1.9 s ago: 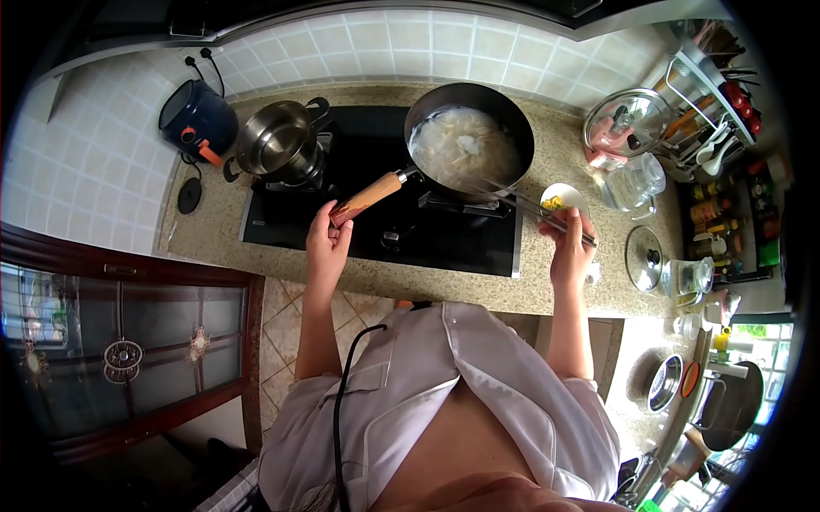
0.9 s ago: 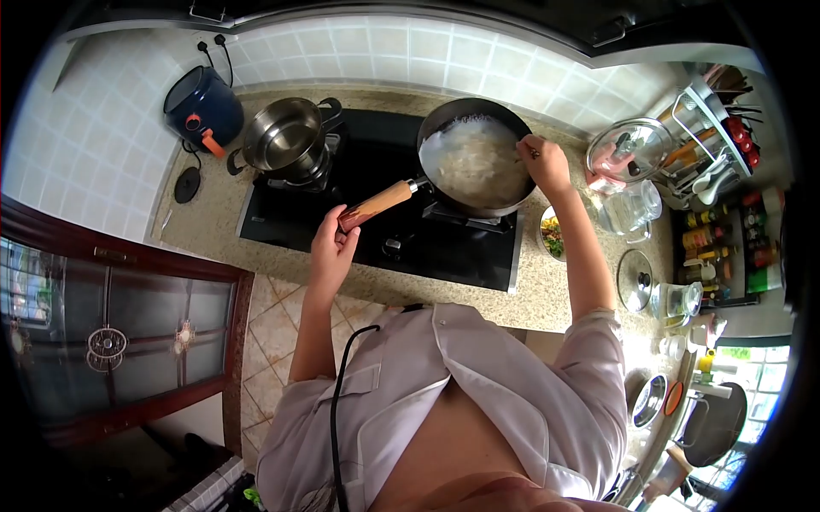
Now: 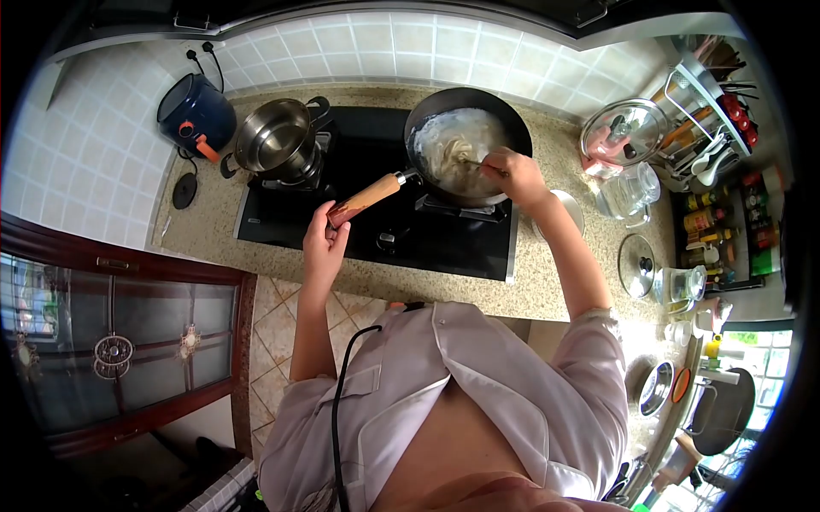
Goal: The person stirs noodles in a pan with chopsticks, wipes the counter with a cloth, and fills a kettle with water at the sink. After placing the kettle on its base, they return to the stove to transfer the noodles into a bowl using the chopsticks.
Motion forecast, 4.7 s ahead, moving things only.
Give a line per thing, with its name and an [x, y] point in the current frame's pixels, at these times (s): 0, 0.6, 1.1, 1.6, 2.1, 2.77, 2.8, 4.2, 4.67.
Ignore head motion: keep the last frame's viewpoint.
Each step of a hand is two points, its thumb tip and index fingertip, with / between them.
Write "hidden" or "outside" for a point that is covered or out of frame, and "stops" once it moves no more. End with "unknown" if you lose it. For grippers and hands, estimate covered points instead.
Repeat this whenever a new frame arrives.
pair of metal chopsticks: [484, 166] [537, 193] [542, 217] [547, 226] [549, 222] [549, 225] [549, 224] [549, 240] [549, 240]
right hand: [486, 172]/[487, 171] [543, 183]/[546, 188] [579, 226]/[560, 226] [590, 237]/[571, 236] [586, 231]/[570, 232] [587, 232]/[571, 232] [586, 232]/[570, 232] [584, 244]/[570, 245] [585, 243]/[571, 245]

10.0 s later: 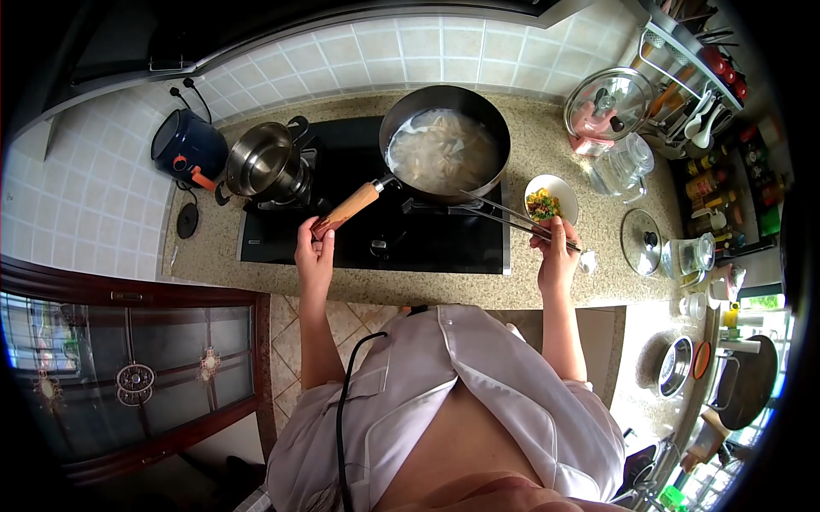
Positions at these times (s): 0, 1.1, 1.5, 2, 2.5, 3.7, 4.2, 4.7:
pair of metal chopsticks: [520, 221] [509, 212] [485, 205] [436, 178] [432, 176] [451, 167] [466, 154] [482, 157]
right hand: [559, 220]/[545, 223] [549, 211]/[534, 212] [522, 200]/[508, 204] [452, 154]/[450, 170] [427, 182]/[424, 174] [458, 155]/[457, 163] [468, 164]/[471, 160] [478, 153]/[479, 158]

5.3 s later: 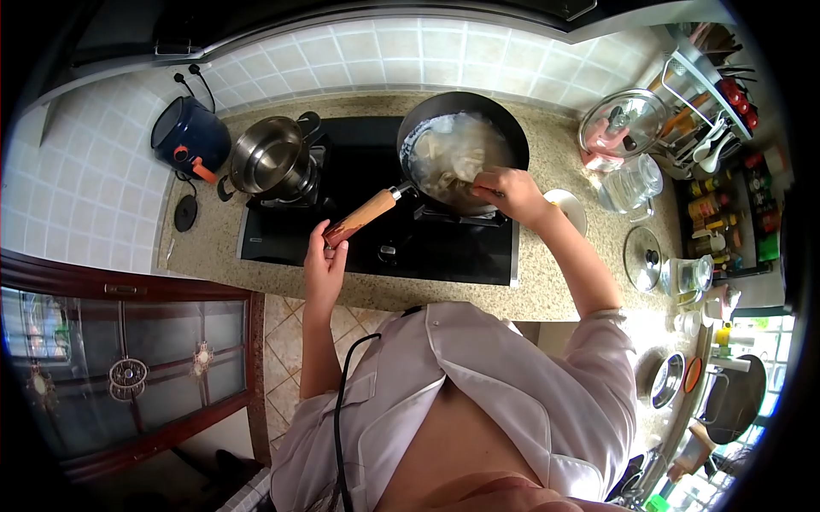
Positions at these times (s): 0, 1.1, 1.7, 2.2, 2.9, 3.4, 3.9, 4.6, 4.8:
pair of metal chopsticks: [479, 188] [512, 196] [532, 226] [522, 231] [509, 230] [509, 229] stops
right hand: [480, 195]/[479, 190] [531, 205]/[531, 201] [557, 235]/[547, 238] [546, 235]/[538, 239] [532, 234]/[525, 238] [532, 236]/[525, 240] [531, 228]/[522, 234] stops

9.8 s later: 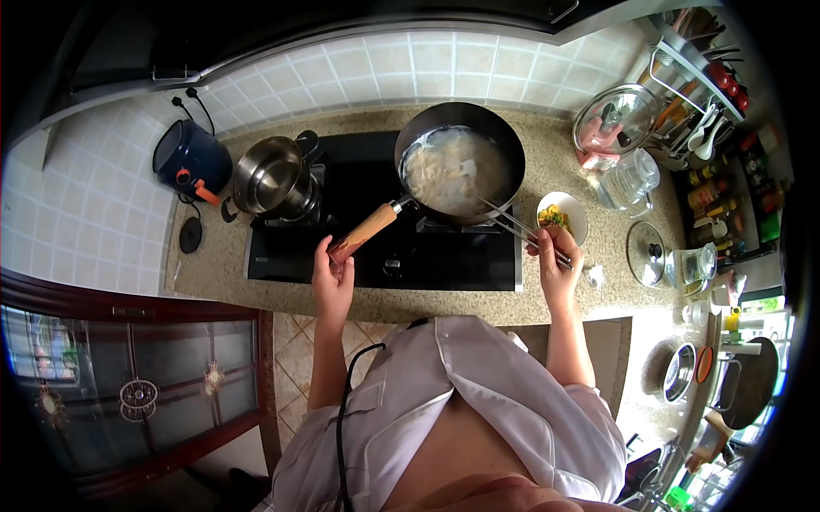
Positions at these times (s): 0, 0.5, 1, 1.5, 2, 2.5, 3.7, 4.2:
pair of metal chopsticks: [524, 232] [495, 215] [460, 186] [500, 150] [476, 182] [481, 183] [528, 223] [508, 235]
right hand: [544, 230]/[537, 236] [501, 213]/[501, 209] [459, 192]/[458, 188] [493, 148]/[494, 146] [479, 174]/[483, 179] [486, 183]/[488, 179] [534, 224]/[536, 227] [526, 236]/[524, 243]

